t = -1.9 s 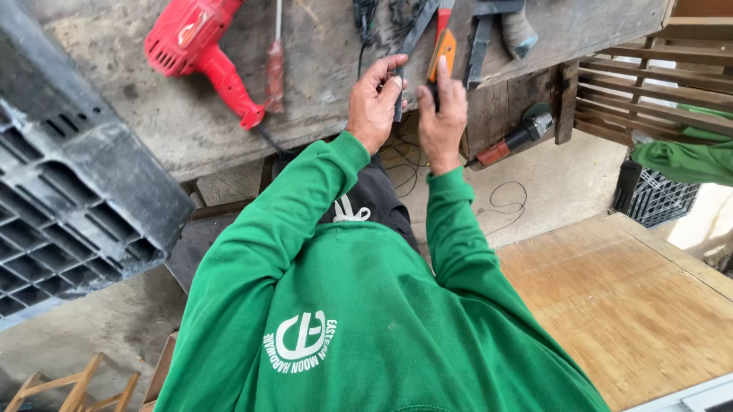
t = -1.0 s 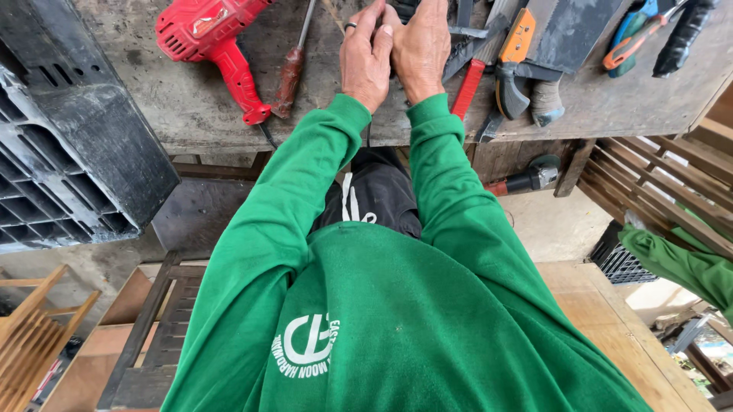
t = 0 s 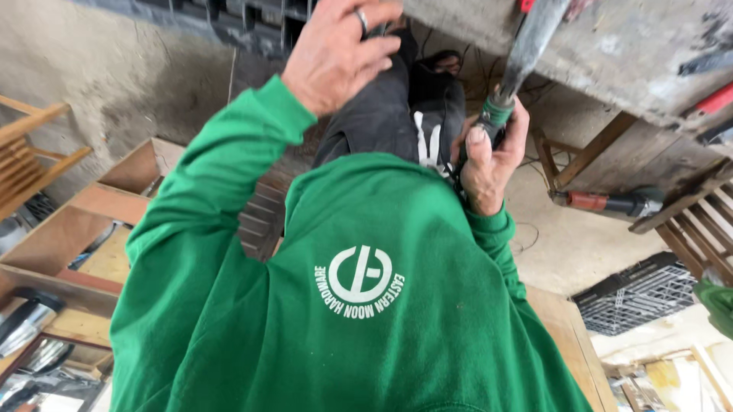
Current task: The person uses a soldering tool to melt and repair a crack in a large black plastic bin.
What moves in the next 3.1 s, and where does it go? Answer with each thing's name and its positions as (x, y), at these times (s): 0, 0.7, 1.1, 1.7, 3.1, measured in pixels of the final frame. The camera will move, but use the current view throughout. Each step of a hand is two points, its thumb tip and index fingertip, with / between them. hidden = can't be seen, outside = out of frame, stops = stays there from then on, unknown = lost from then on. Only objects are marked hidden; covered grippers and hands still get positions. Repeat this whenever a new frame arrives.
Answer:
soldering iron with green handle: (512, 78) (371, 47) (394, 91) (345, 123) (396, 126)
left hand: (385, 68)/(391, 48) outside (297, 50)/outside (319, 33)/outside (343, 3)/outside
right hand: (475, 130)/(501, 96) (349, 93)/(377, 63) (350, 125)/(391, 107) (319, 169)/(356, 154) (380, 191)/(429, 159)

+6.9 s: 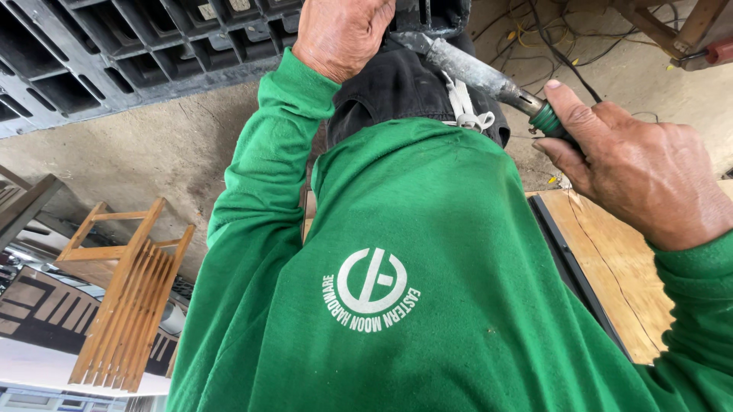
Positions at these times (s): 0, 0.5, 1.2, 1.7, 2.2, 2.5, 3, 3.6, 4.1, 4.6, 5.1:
soldering iron with green handle: (504, 89) (504, 87) (469, 144) (417, 189) (376, 170) (405, 165) (431, 186) (440, 177) (453, 172) (465, 166) (460, 168)
right hand: (545, 146)/(555, 82) (546, 145)/(557, 85) (484, 193)/(501, 148) (423, 223)/(439, 200) (369, 192)/(391, 180) (404, 180)/(423, 178) (444, 185)/(453, 208) (451, 181)/(462, 199) (462, 178)/(476, 192) (472, 178)/(486, 184) (471, 181)/(484, 189)

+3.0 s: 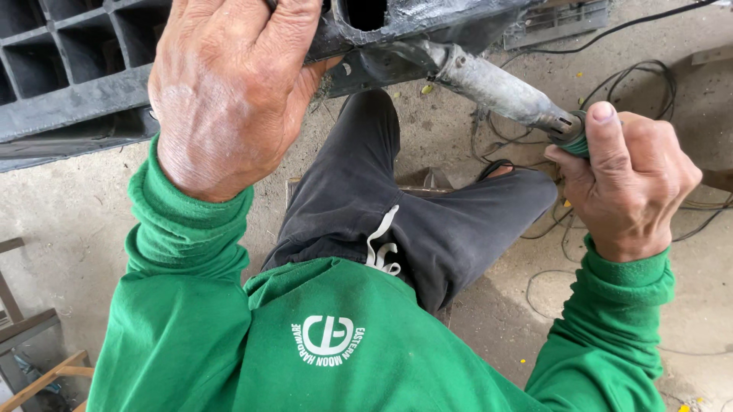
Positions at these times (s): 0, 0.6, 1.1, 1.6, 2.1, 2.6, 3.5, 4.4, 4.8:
soldering iron with green handle: (533, 109) (549, 104) (575, 102) (598, 94) (589, 98) (581, 104) (580, 118) (560, 99) (559, 92)
left hand: (294, 81)/outside (303, 80)/outside (273, 81)/outside (312, 79)/outside (378, 122)/(360, 83) (429, 79)/(335, 14) (401, 51)/(360, 2) (374, 67)/(334, 20) (375, 71)/(327, 19)
right hand: (551, 147)/(600, 108) (564, 145)/(617, 105) (587, 145)/(646, 102) (607, 147)/(666, 100) (608, 151)/(662, 109) (600, 156)/(659, 109) (546, 162)/(603, 129) (565, 148)/(620, 109) (570, 147)/(625, 100)

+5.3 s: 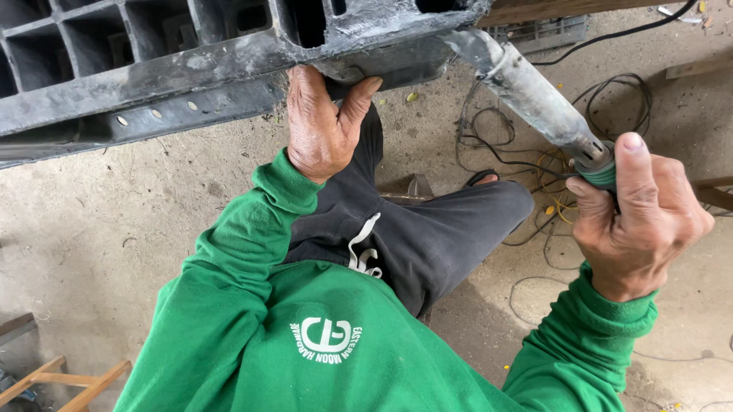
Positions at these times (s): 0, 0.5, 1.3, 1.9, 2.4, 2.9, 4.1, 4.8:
soldering iron with green handle: (561, 124) (557, 122) (555, 131) (540, 152) (536, 152) (539, 154) (506, 139) (554, 119)
left hand: (377, 84)/(336, 41) (375, 85)/(337, 39) (378, 88)/(342, 54) (358, 152)/(336, 99) (366, 176)/(371, 56) (362, 180)/(402, 62) unknown
right hand: (570, 180)/(625, 138) (566, 174)/(622, 128) (564, 192)/(622, 151) (541, 190)/(601, 155) (538, 184)/(597, 161) (534, 193)/(604, 161) (507, 177)/(552, 140) (561, 149)/(626, 114)

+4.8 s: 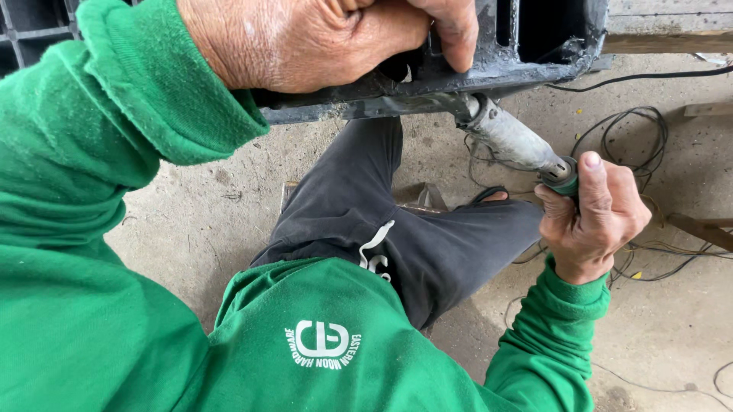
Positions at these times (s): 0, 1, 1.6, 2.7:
soldering iron with green handle: (533, 152) (551, 164) (556, 172) (505, 214)
left hand: (425, 21)/(434, 59) (440, 40)/(454, 62) (442, 36)/(469, 58) (439, 21)/outside
right hand: (539, 182)/(594, 154) (557, 204)/(615, 179) (560, 215)/(620, 192) (471, 272)/(501, 227)

